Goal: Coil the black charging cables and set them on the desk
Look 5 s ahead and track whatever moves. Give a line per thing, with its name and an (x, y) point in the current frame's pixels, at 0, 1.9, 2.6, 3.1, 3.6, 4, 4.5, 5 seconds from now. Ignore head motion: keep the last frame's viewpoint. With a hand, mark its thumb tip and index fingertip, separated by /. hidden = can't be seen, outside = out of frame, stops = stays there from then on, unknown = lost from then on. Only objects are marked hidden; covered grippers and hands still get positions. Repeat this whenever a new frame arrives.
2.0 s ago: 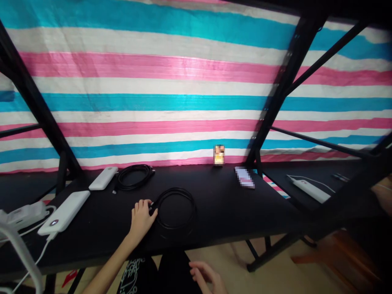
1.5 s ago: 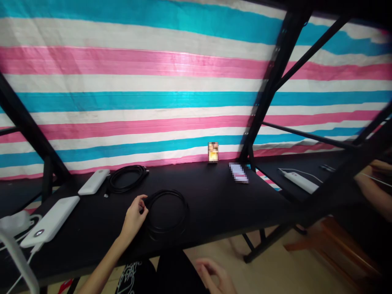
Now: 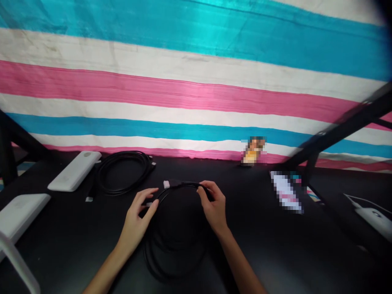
black charging cable: (176, 227) (182, 210) (191, 187) (182, 191) (178, 197) (178, 198) (181, 197) (181, 194)
left hand: (157, 200)/(156, 190) (159, 200)/(160, 188) (144, 193)/(144, 202) (144, 194)/(146, 202) (151, 197)/(153, 194) (157, 199)/(156, 186) (158, 202)/(148, 179) (153, 198)/(154, 191)
right hand: (200, 186)/(199, 185) (207, 182)/(203, 179) (228, 176)/(223, 176) (218, 178)/(214, 177) (209, 182)/(207, 183) (209, 182)/(207, 183) (209, 182)/(207, 180) (212, 179)/(208, 179)

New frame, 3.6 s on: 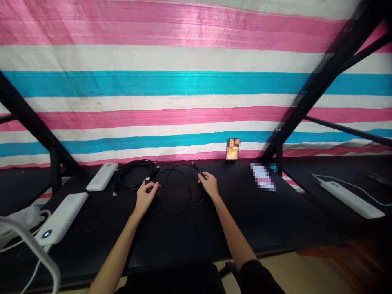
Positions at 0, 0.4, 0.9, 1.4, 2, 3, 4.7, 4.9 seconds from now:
black charging cable: (178, 186) (178, 187) (180, 186) (180, 182) (188, 177) (181, 184) (184, 182) (184, 183)
left hand: (159, 183)/(160, 185) (163, 186)/(162, 181) (164, 186)/(155, 176) (161, 183)/(160, 182) (141, 176)/(144, 178) (147, 178)/(149, 180) (161, 183)/(154, 185) (159, 182)/(150, 184)
right hand: (200, 174)/(199, 176) (200, 174)/(199, 176) (200, 174)/(199, 174) (200, 170)/(199, 172) (220, 165)/(218, 167) (214, 169)/(210, 169) unknown

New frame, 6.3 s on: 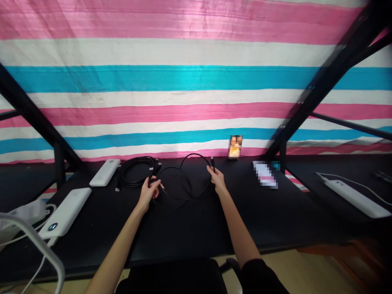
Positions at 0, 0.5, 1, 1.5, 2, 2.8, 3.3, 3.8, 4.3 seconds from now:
black charging cable: (184, 180) (187, 178) (186, 182) (184, 181) (187, 172) (184, 180) (189, 178) (182, 184) (181, 193)
left hand: (161, 179)/(156, 177) (163, 181)/(165, 176) (167, 184)/(163, 186) (165, 185)/(159, 183) (156, 179)/(153, 176) (159, 179)/(159, 180) (147, 175)/(153, 177) (155, 179)/(157, 183) (164, 181)/(165, 181)
right hand: (206, 166)/(208, 167) (210, 164)/(209, 163) (206, 166)/(207, 168) (204, 167)/(205, 167) (217, 163)/(217, 165) (211, 165)/(210, 166) (234, 164)/(229, 164) (209, 167)/(206, 168) (198, 172)/(194, 174)

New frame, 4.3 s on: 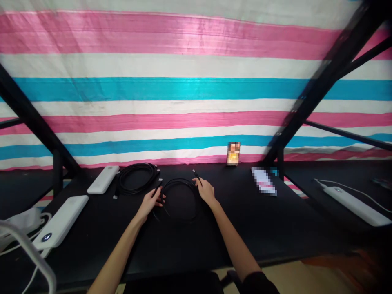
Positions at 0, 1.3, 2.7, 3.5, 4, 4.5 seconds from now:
black charging cable: (179, 200) (178, 217) (175, 199) (174, 183) (178, 203) (175, 206)
left hand: (163, 188)/(163, 188) (167, 202)/(177, 195) (161, 183)/(166, 190) (168, 189)/(171, 187) (165, 189)/(171, 188) (157, 185)/(168, 190)
right hand: (197, 179)/(193, 181) (179, 191)/(179, 195) (187, 187)/(190, 175) (190, 175)/(189, 180) (183, 185)/(185, 182) (188, 179)/(181, 183)

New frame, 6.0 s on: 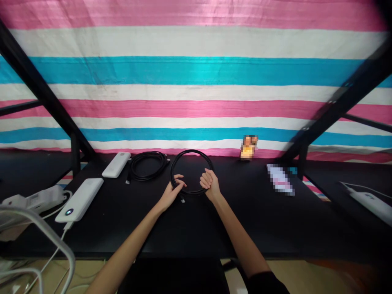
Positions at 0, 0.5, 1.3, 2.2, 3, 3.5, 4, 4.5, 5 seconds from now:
black charging cable: (192, 173) (191, 184) (185, 199) (177, 185) (189, 173) (188, 175) (189, 183) (190, 186) (187, 190)
left hand: (183, 182)/(183, 177) (178, 192)/(182, 180) (178, 182)/(177, 175) (162, 174)/(163, 171) (185, 187)/(188, 190) (175, 184)/(177, 180) (174, 191)/(179, 185) (176, 186)/(180, 184) (176, 179)/(177, 174)
right hand: (204, 169)/(212, 181) (200, 172)/(203, 166) (192, 179)/(189, 173) (191, 174)/(197, 183) (205, 171)/(213, 184) (201, 170)/(206, 179) (206, 167)/(201, 169) (204, 167)/(199, 169) (200, 170)/(199, 176)

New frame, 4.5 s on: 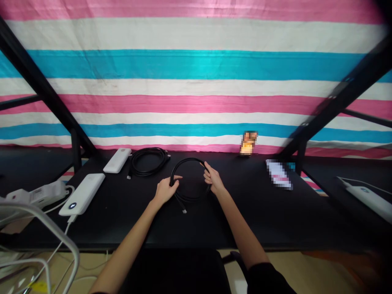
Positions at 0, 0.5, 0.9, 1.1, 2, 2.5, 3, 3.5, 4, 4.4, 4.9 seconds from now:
black charging cable: (190, 180) (189, 185) (188, 186) (182, 180) (182, 174) (186, 171) (187, 171) (187, 171) (186, 171) stops
left hand: (177, 181)/(181, 179) (177, 173)/(178, 169) (173, 170)/(175, 178) (168, 169)/(169, 177) (165, 168)/(168, 174) (173, 171)/(175, 171) (176, 172)/(174, 168) (173, 170)/(171, 166) (174, 172)/(168, 166) (177, 175)/(170, 168) (176, 175)/(174, 177)
right hand: (204, 162)/(200, 164) (200, 165)/(200, 171) (196, 169)/(195, 171) (193, 172)/(193, 174) (194, 177)/(195, 174) (199, 172)/(200, 170) (201, 172)/(201, 170) (201, 172)/(201, 170) (201, 171)/(200, 170) (199, 171)/(199, 170) (199, 173)/(198, 173)

